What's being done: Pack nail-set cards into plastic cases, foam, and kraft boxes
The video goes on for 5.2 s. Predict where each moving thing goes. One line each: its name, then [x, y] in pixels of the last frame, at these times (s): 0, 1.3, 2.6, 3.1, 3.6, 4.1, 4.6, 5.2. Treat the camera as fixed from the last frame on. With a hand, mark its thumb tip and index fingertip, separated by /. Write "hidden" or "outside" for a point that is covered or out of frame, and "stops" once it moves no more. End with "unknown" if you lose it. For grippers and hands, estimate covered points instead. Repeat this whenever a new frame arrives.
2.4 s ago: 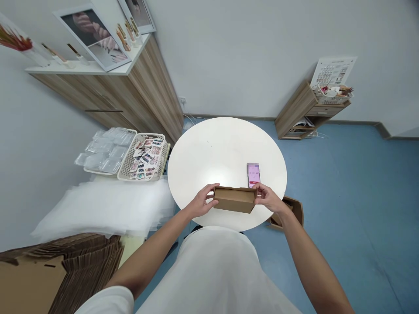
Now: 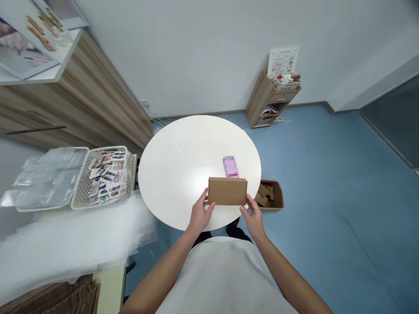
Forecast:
kraft cardboard box: [227, 191] [299, 185] hidden hidden hidden hidden hidden hidden
card of dark press-on nails: hidden hidden hidden [92, 181] [98, 177] [100, 178] [103, 181] [163, 181]
left hand: [214, 203]/[208, 188] [274, 192]/[265, 179] [111, 239]/[110, 233] [90, 195]/[91, 188] [103, 184]/[98, 176] [102, 184]/[99, 177] [99, 185]/[106, 180] [158, 185]/[161, 181]
right hand: [243, 207]/[247, 194] [292, 195]/[289, 185] [140, 206]/[138, 202] [111, 191]/[108, 184] [101, 183]/[108, 173] [101, 181]/[110, 172] [102, 184]/[109, 172] [168, 185]/[171, 177]

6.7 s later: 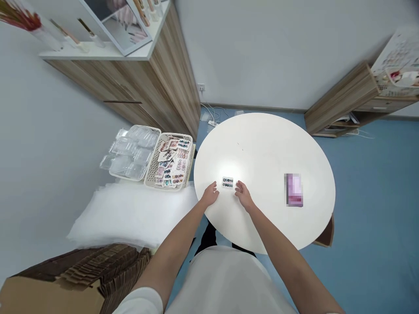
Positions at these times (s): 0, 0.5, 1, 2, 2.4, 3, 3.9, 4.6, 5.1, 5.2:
clear hinged plastic case: hidden hidden hidden [138, 169] [242, 192] [267, 215] [256, 210] [256, 208] [260, 205] [259, 204]
left hand: [219, 191]/[216, 181] [177, 185]/[175, 177] [104, 167]/[107, 165] [123, 171]/[136, 165] [227, 193]/[230, 188] [257, 210]/[259, 212] [253, 216]/[252, 207] [256, 218]/[254, 201] [253, 215]/[251, 204] [253, 215]/[250, 204]
right hand: [237, 193]/[239, 181] [193, 176]/[193, 172] [133, 172]/[129, 159] [157, 168]/[158, 156] [256, 200]/[254, 187] [271, 222]/[267, 209] [261, 217]/[257, 208] [262, 219]/[258, 212] [263, 191]/[261, 191] [263, 190]/[261, 187]

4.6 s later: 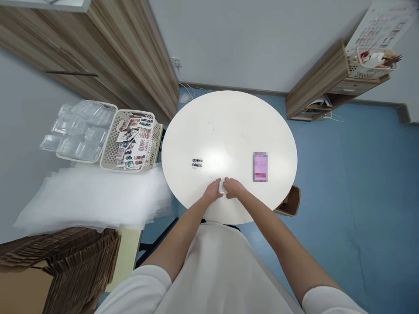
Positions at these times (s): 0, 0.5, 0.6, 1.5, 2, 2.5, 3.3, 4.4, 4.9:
card of dark press-on nails: [197, 162] [197, 162] [197, 162] [197, 162] [197, 163] [196, 166] [222, 180] [226, 185] [224, 188]
clear hinged plastic case: [223, 187] [226, 183] [226, 183] [225, 178] [225, 178] [225, 178] [225, 178] [226, 182] [224, 184]
left hand: [223, 196]/[222, 181] [221, 193]/[220, 184] [221, 193]/[220, 184] [190, 171]/[190, 169] [188, 163]/[191, 162] [189, 163]/[190, 162] [213, 176]/[216, 176] [220, 186]/[221, 188] [219, 185]/[219, 184]
right hand: [228, 197]/[226, 190] [230, 171]/[229, 171] [231, 170]/[230, 167] [208, 172]/[209, 163] [200, 171]/[204, 162] [199, 169]/[201, 163] [228, 182]/[227, 179] [234, 188]/[235, 181] [230, 186]/[230, 182]

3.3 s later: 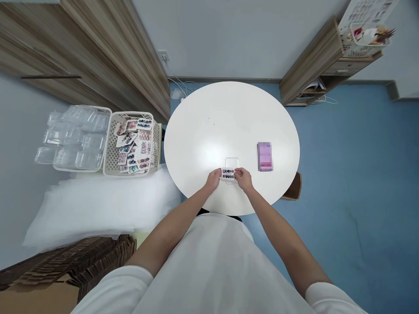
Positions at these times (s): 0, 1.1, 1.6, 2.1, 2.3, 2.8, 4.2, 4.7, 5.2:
card of dark press-on nails: [228, 174] [233, 178] [232, 181] [235, 186] [235, 184] [237, 187] [238, 181] [242, 180] [222, 177]
clear hinged plastic case: [231, 170] [233, 175] [232, 178] [235, 182] [235, 180] [237, 185] [238, 180] [242, 179] [222, 177]
left hand: [220, 171]/[222, 170] [228, 180]/[228, 181] [227, 179]/[226, 178] [231, 183]/[228, 181] [232, 182]/[228, 180] [232, 184]/[229, 181] [236, 186]/[231, 182] [234, 184]/[230, 178] [216, 182]/[213, 177]
right hand: [235, 175]/[234, 172] [241, 180]/[240, 173] [238, 179]/[237, 175] [248, 167]/[238, 170] [250, 168]/[239, 171] [250, 171]/[243, 175] [244, 183]/[244, 175] [248, 184]/[248, 176] [228, 182]/[228, 172]

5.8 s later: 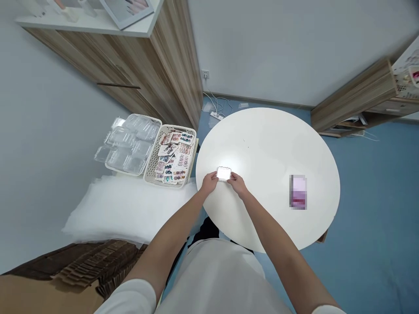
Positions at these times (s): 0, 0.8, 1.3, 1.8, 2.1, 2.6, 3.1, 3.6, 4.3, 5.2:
white foam sheet: hidden hidden hidden [180, 201] [180, 201] [180, 201] [179, 203] [180, 201] [243, 196] [245, 199]
left hand: [218, 179]/[217, 172] [218, 179]/[217, 171] [216, 185]/[213, 178] [180, 209]/[167, 201] [172, 213]/[159, 206] [144, 216]/[145, 211] [148, 212]/[150, 211] [151, 219]/[153, 208] [248, 228]/[258, 225] [254, 232]/[251, 218]
right hand: [228, 182]/[227, 174] [228, 179]/[231, 170] [232, 188]/[235, 179] [191, 207]/[181, 201] [172, 208]/[161, 205] [157, 219]/[167, 207] [158, 211]/[165, 206] [151, 209]/[160, 187] [280, 226]/[281, 220] [275, 230]/[268, 220]

